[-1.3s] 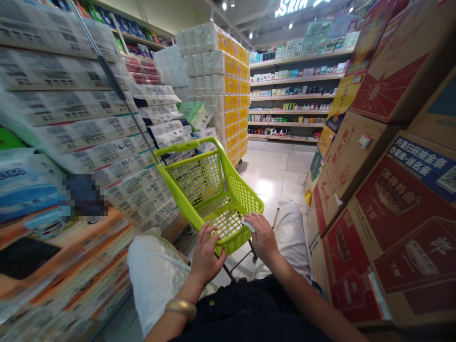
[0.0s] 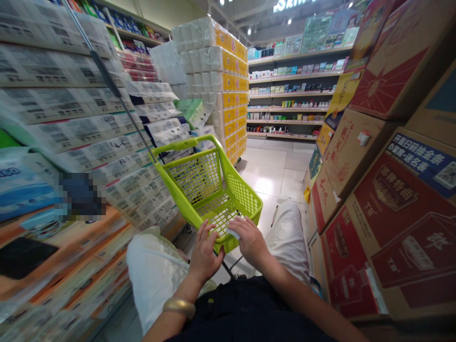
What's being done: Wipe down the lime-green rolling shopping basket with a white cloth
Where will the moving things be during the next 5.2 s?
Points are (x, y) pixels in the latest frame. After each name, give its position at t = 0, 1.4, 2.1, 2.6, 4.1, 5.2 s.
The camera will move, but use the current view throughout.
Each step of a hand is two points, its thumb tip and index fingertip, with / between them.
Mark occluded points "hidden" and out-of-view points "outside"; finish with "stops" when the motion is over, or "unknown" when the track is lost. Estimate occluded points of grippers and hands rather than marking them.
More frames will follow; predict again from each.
small white cloth: (233, 233) (259, 218) (238, 239) (231, 245) (239, 240) (242, 240)
right hand: (241, 236)/(226, 228) (261, 220)/(253, 216) (246, 237)/(234, 238) (238, 242)/(226, 243) (246, 238)/(233, 237) (249, 236)/(237, 235)

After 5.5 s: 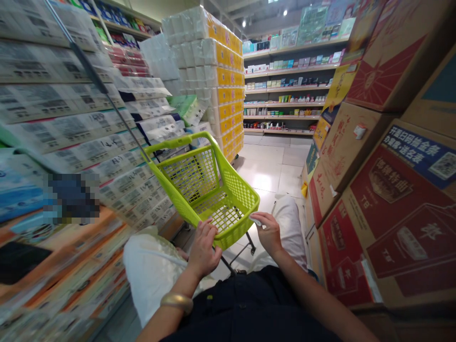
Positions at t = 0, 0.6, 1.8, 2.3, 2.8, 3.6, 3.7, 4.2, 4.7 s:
lime-green rolling shopping basket: (206, 191) (207, 191) (206, 191) (206, 191) (207, 192) (207, 192) (207, 193) (209, 194) (216, 194)
small white cloth: (256, 220) (256, 221) (233, 231) (230, 233) (229, 234) (242, 221) (241, 224) (240, 231) (235, 237)
left hand: (215, 246)/(221, 236) (215, 245)/(221, 237) (216, 246)/(221, 237) (216, 247)/(222, 238) (217, 247)/(223, 237) (213, 243)/(214, 242) (209, 240)/(210, 243) (206, 242)/(207, 246) (200, 236)/(200, 243)
right hand: (256, 222)/(247, 220) (255, 222)/(249, 219) (242, 232)/(226, 225) (239, 232)/(225, 225) (239, 233)/(223, 228) (249, 223)/(236, 219) (247, 226)/(233, 221) (246, 232)/(233, 228) (246, 239)/(230, 232)

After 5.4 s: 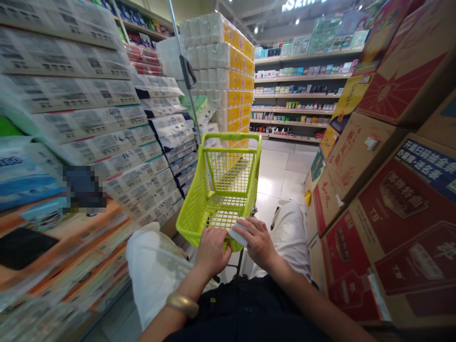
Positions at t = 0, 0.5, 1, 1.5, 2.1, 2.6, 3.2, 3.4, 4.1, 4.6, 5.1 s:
small white cloth: (237, 237) (236, 235) (237, 233) (238, 231) (236, 227) (233, 230) (226, 243) (235, 220) (223, 239) stops
left hand: (227, 244)/(229, 241) (222, 246)/(224, 244) (221, 248)/(223, 245) (220, 248)/(223, 246) (217, 248)/(219, 247) (215, 248)/(217, 248) (211, 249)/(213, 250) stops
right hand: (243, 234)/(232, 228) (243, 233)/(231, 226) (243, 234)/(230, 231) (244, 232)/(231, 231) (242, 230)/(228, 227) (239, 233)/(226, 231) (234, 244)/(220, 244) (241, 225)/(227, 223) (231, 243)/(218, 242) (232, 241)/(219, 241) (233, 239)/(219, 239)

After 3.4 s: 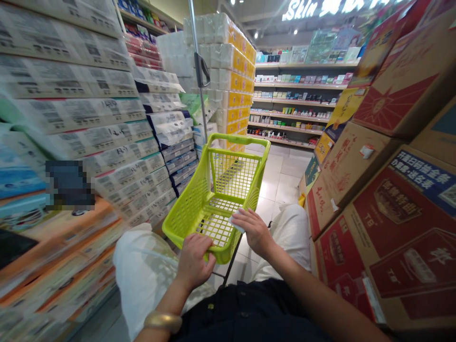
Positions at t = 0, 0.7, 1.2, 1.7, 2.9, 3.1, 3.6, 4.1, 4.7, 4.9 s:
small white cloth: (237, 222) (224, 242) (225, 242) (225, 240) (238, 211) (230, 227) (234, 220) (235, 220) (228, 232) (230, 229)
left hand: (210, 252)/(213, 253) (210, 251)/(212, 254) (210, 251)/(212, 254) (210, 250)/(210, 254) (223, 253)/(224, 250) (220, 254)/(221, 254) stops
right hand: (242, 227)/(228, 225) (233, 245)/(219, 245) (233, 244)/(220, 244) (234, 242)/(220, 242) (243, 216)/(230, 214) (236, 230)/(223, 227) (239, 224)/(227, 222) (240, 223)/(228, 222) (234, 233)/(222, 232) (236, 230)/(223, 230)

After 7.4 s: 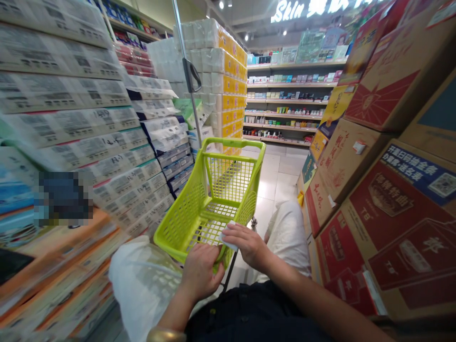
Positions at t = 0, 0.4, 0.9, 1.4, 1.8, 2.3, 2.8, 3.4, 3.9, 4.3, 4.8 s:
small white cloth: (229, 238) (227, 241) (229, 238) (229, 240) (236, 227) (241, 223) (239, 225) (230, 239) (231, 237) (236, 224) (236, 224)
right hand: (233, 240)/(220, 238) (233, 244)/(219, 242) (235, 241)/(222, 238) (235, 242)/(222, 239) (242, 231)/(228, 226) (248, 228)/(236, 221) (242, 231)/(231, 231) (234, 250)/(222, 249) (236, 243)/(225, 244) (240, 229)/(229, 231) (241, 226)/(229, 229)

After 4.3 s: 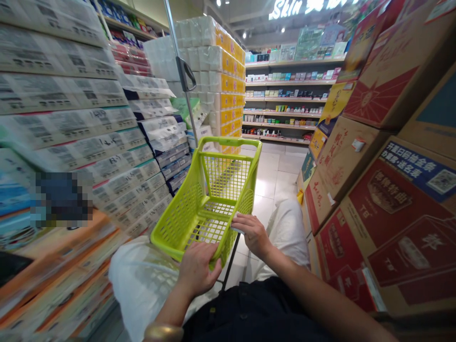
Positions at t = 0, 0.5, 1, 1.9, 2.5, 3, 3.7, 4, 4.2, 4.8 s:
small white cloth: (236, 223) (235, 223) (235, 223) (231, 233) (235, 223) (232, 225) (223, 240) (230, 228) (223, 235) (235, 221)
left hand: (218, 259)/(220, 253) (217, 258)/(218, 254) (217, 258)/(219, 253) (216, 258)/(217, 257) (215, 257)/(215, 260) (210, 259)/(209, 263) (205, 253)/(204, 254) (216, 240)/(214, 232) (217, 244)/(214, 241) (213, 246)/(209, 245)
right hand: (240, 228)/(228, 230) (240, 225)/(228, 228) (240, 226)/(228, 229) (236, 234)/(225, 238) (239, 228)/(228, 231) (237, 229)/(224, 232) (228, 239)/(216, 240) (232, 230)/(222, 231) (229, 235)/(219, 237) (239, 224)/(227, 226)

